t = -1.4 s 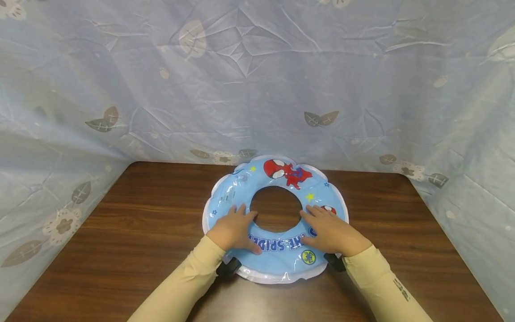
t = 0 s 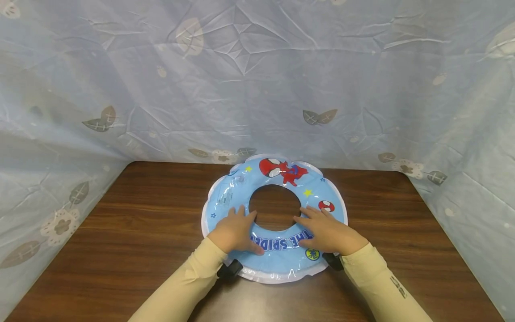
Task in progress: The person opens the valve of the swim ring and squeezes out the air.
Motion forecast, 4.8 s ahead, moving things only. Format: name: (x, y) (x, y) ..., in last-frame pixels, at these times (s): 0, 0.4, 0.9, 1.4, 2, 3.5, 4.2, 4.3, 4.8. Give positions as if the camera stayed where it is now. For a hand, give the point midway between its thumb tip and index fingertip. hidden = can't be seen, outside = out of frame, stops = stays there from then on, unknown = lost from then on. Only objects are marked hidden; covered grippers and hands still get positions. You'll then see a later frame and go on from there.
left hand: (259, 231) (256, 220) stops

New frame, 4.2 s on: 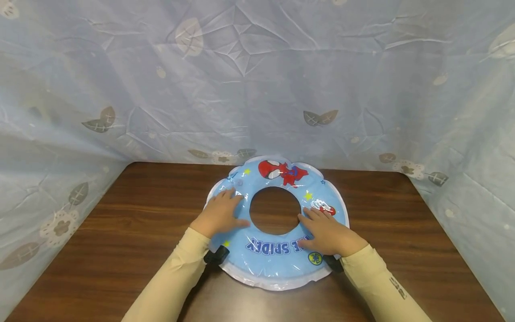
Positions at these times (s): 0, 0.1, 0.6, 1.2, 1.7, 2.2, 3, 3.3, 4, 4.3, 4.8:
left hand: (246, 208) (246, 210) (246, 212) (250, 219) (252, 227) (251, 228) (251, 233) stops

